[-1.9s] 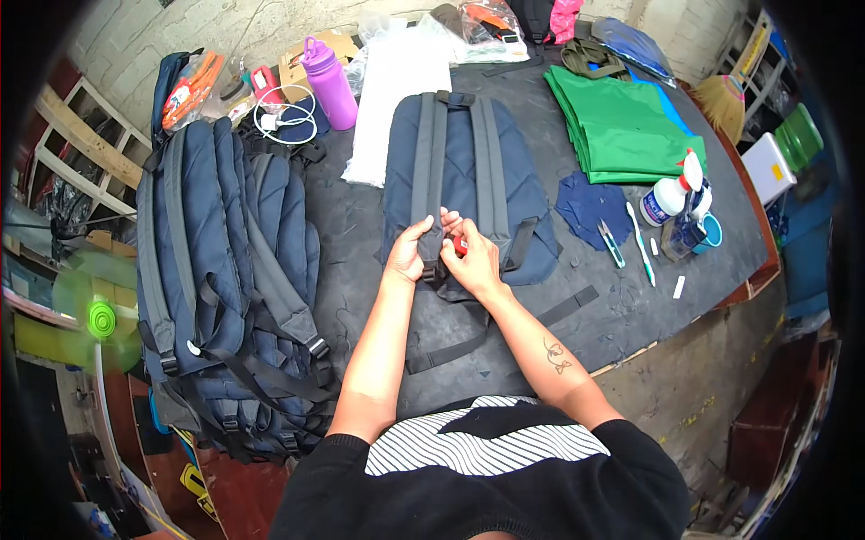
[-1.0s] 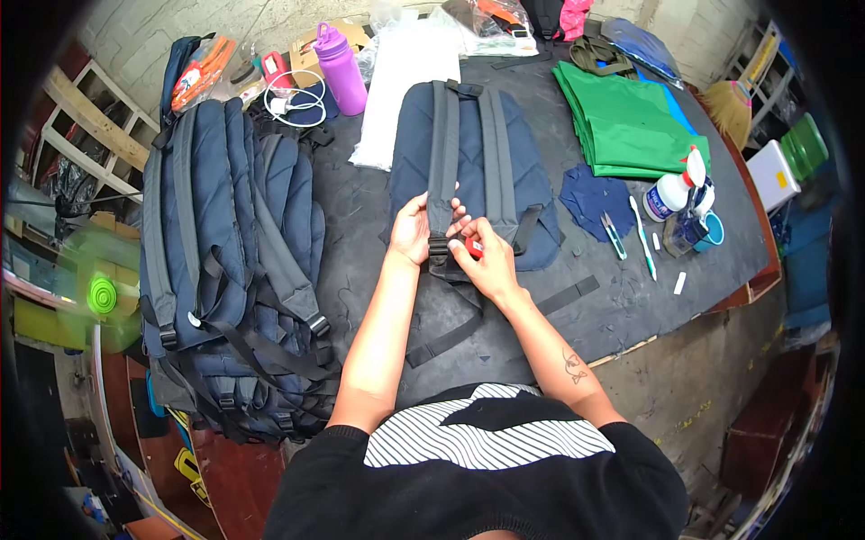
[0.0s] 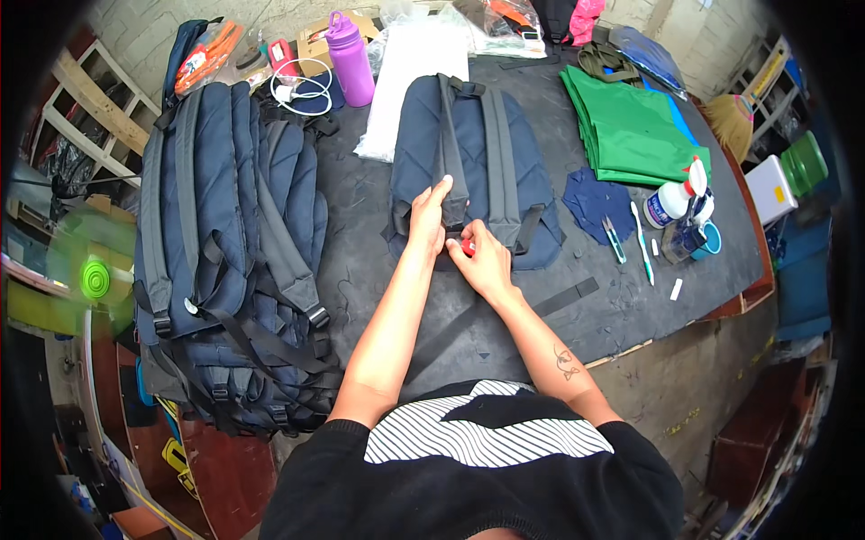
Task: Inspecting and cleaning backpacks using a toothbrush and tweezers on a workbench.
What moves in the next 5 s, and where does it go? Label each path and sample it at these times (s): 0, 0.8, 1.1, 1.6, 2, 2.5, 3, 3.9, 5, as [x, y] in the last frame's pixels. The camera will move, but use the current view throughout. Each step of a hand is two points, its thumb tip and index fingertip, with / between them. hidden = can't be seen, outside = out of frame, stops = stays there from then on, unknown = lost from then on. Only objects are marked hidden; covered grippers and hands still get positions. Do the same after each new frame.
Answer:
red lighter: [468, 248] [463, 246] [465, 247] [469, 244] [477, 243] [498, 235] [519, 228] [516, 224] [514, 218]
left hand: [446, 180]/[453, 185] [441, 185]/[461, 192] [437, 187]/[463, 195] [435, 186]/[474, 202] [426, 183]/[453, 192] [506, 215]/[494, 213] [487, 198]/[504, 198] [480, 196]/[497, 197] [478, 187]/[502, 187]
right hand: [451, 243]/[468, 237] [453, 246]/[468, 237] [454, 246]/[470, 237] [458, 241]/[473, 235] [466, 233]/[482, 231] [519, 229]/[518, 233] [506, 220]/[519, 217] [502, 213]/[513, 214] [497, 205]/[505, 205]

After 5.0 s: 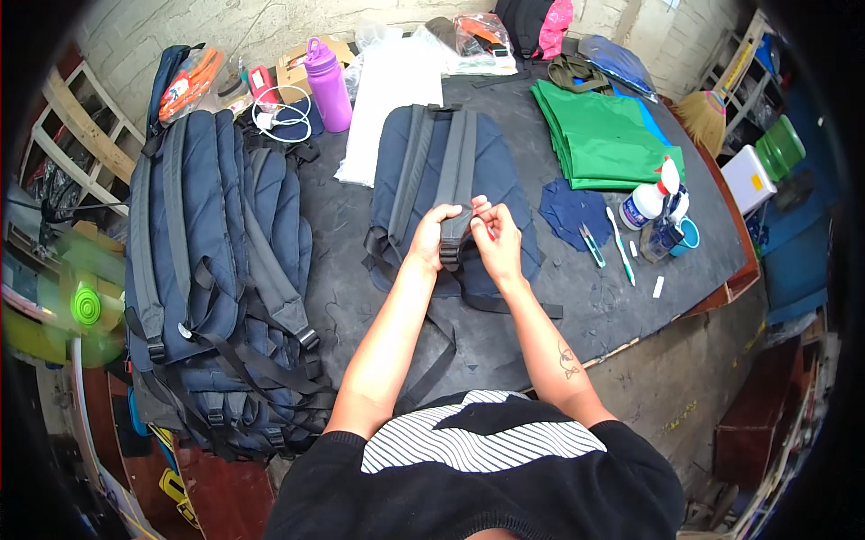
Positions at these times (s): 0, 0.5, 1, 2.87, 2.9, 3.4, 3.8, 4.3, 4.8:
navy backpack with grey straps: [450, 193] [448, 195] [447, 195] [447, 198] [446, 199] [449, 209] [453, 230] [449, 233] [456, 224]
red lighter: [492, 232] [489, 251] [493, 255] [510, 250] [509, 250] [589, 215] [646, 177] [642, 185] [507, 321]
left hand: [455, 205]/[479, 203] [445, 195]/[477, 205] [453, 195]/[482, 207] [445, 195]/[484, 202] [447, 195]/[485, 204] [378, 251]/[352, 212] [248, 187]/[273, 173] [262, 199]/[257, 177] [442, 334]/[440, 307]
right hand: [474, 221]/[483, 220] [476, 247]/[492, 236] [484, 252]/[496, 241] [488, 245]/[507, 235] [488, 246]/[505, 233] [571, 214]/[585, 205] [625, 178]/[628, 169] [620, 185]/[623, 171] [491, 333]/[497, 307]

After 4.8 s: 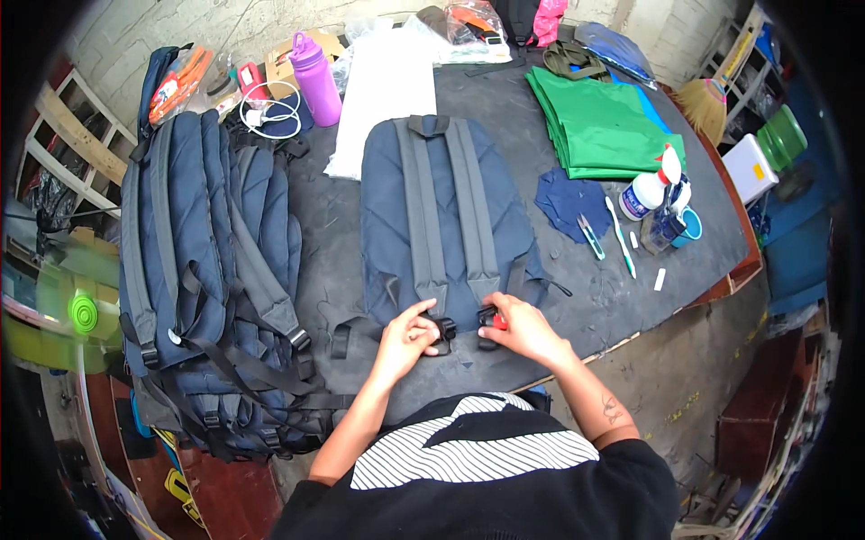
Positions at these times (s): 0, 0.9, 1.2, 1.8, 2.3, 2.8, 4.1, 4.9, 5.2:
navy backpack with grey straps: [446, 219] [444, 231] [447, 221] [463, 270] [455, 273] [438, 279] [447, 297] stops
red lighter: [499, 321] [499, 341] [501, 344] [585, 259] stops
green-handled thread snips: [591, 238] [591, 238] [591, 238] [584, 234] [562, 145] [505, 145] [462, 173] stops
left hand: [435, 333]/[432, 304] [419, 147]/[429, 126] [422, 110]/[425, 98] [441, 194]/[458, 188] [469, 192]/[480, 184] [475, 156]/[468, 151] [422, 151]/[418, 156] [422, 161]/[418, 162] [413, 150]/[409, 152]
right hand: [484, 332]/[490, 304] [485, 346]/[488, 320] [480, 347]/[486, 327] [580, 246]/[588, 240] [557, 162]/[562, 159] [487, 159]/[502, 132] [455, 170]/[467, 166] [449, 175]/[460, 172] [448, 175]/[460, 172]

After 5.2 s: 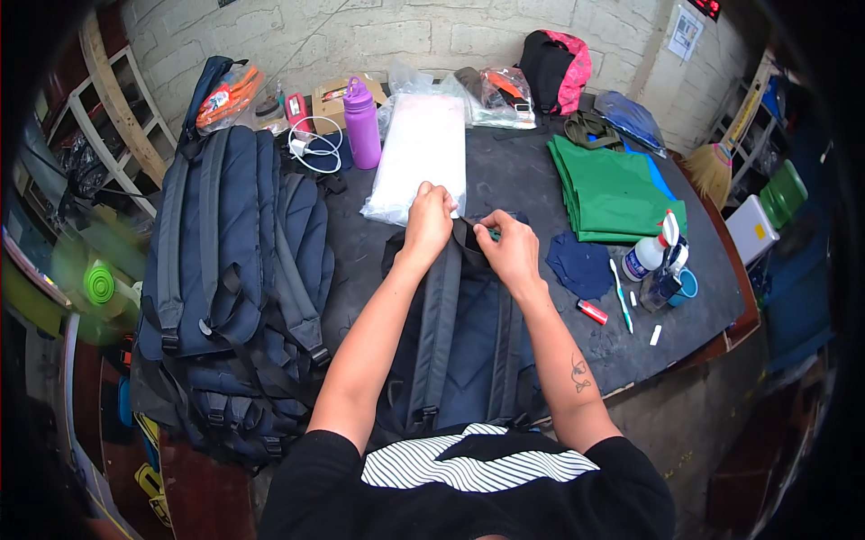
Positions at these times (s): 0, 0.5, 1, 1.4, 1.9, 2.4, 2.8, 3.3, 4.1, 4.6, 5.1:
navy backpack with grey straps: [462, 335] [460, 334] [469, 333] [470, 335] [455, 315] [462, 320] [467, 316] [467, 325] [469, 327] [473, 322] [472, 314]
green-handled thread snips: [488, 231] [487, 233] [475, 226] [476, 228] [510, 253] [490, 288] [519, 255] [473, 220] [463, 209] [470, 201] [475, 191]
left hand: [448, 202]/[445, 203] [442, 214]/[438, 212] [441, 205]/[440, 206] [429, 193]/[433, 199] [389, 223]/[393, 219] [413, 202]/[416, 201] [433, 188]/[428, 199] [432, 211]/[433, 211] [439, 202]/[438, 203] [441, 188]/[439, 188] [439, 175]/[438, 174]
right hand: [478, 227]/[487, 225] [476, 228]/[485, 227] [470, 226]/[478, 225] [470, 222]/[476, 220] [492, 258]/[509, 241] [487, 293]/[497, 279] [507, 257]/[513, 250] [466, 221]/[478, 215] [470, 215]/[481, 212] [474, 208]/[477, 208] [475, 196]/[481, 191]

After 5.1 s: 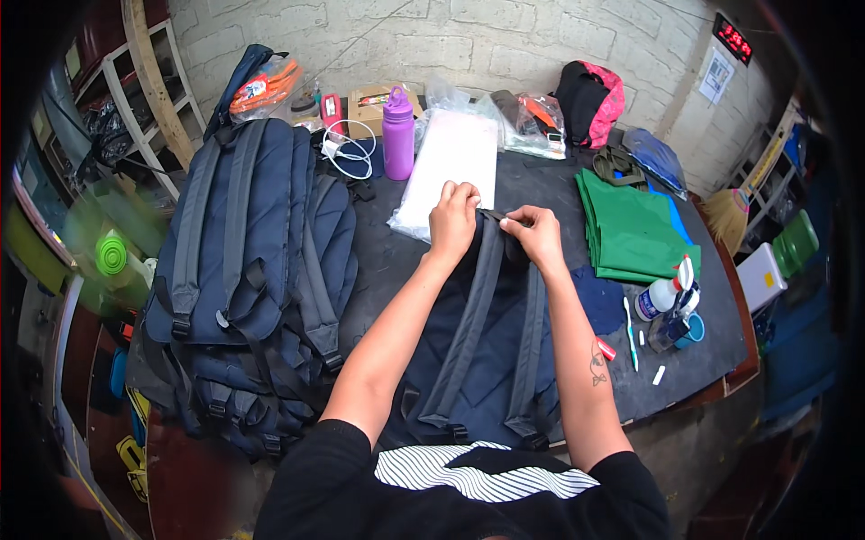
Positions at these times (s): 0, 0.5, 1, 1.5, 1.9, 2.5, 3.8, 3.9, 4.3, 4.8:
navy backpack with grey straps: [487, 337] [486, 340] [474, 342] [474, 342] [483, 341] [488, 320] [476, 340] stops
green-handled thread snips: [506, 217] [497, 219] [564, 287] [607, 340] [605, 343] [621, 345] [626, 363] [625, 358] [559, 338] [571, 332]
left hand: [474, 198]/[472, 197] [473, 201]/[471, 200] [413, 198]/[407, 188] [402, 294]/[401, 288] [434, 297]/[435, 280] [461, 303]/[456, 270] [539, 311]/[537, 301] [545, 324]/[546, 313] [538, 320]/[542, 316] [528, 267]/[529, 268]
right hand: [506, 223]/[511, 219] [500, 224]/[503, 221] [561, 231]/[561, 229] [601, 343]/[612, 335] [599, 349]/[611, 339] [612, 345]/[627, 338] [630, 372]/[633, 369] [627, 362]/[627, 358] [557, 341]/[566, 338] [568, 331]/[575, 331]

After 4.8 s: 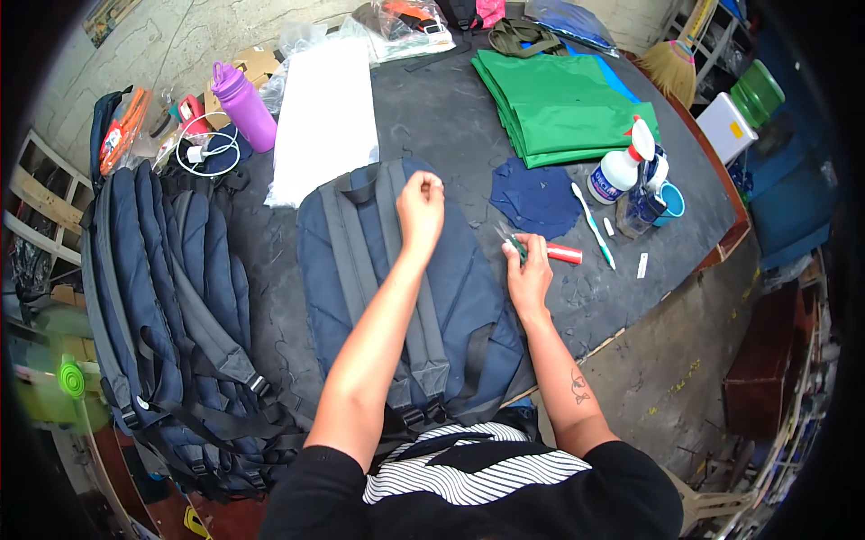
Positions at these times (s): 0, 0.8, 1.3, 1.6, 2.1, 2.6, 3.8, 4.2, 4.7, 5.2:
green-handled thread snips: [514, 244] [491, 183] [515, 261] [527, 310] [525, 312] [541, 300] [473, 195] [461, 187] [451, 184] [471, 187]
left hand: [433, 185]/[436, 186] [419, 169]/[422, 171] [494, 287]/[497, 282] [496, 287]/[495, 285] [497, 288]/[499, 287] [458, 221]/[460, 219] [425, 177]/[431, 175] [432, 173]/[431, 174] [430, 165]/[428, 165] [387, 167]/[390, 166]
right hand: [509, 245]/[519, 242] [490, 189]/[496, 185] [558, 281]/[558, 276] [526, 313]/[532, 305] [524, 313]/[530, 307] [537, 299]/[544, 292] [473, 202]/[480, 197] [460, 190]/[469, 187] [454, 187]/[460, 185] [518, 210]/[530, 186]

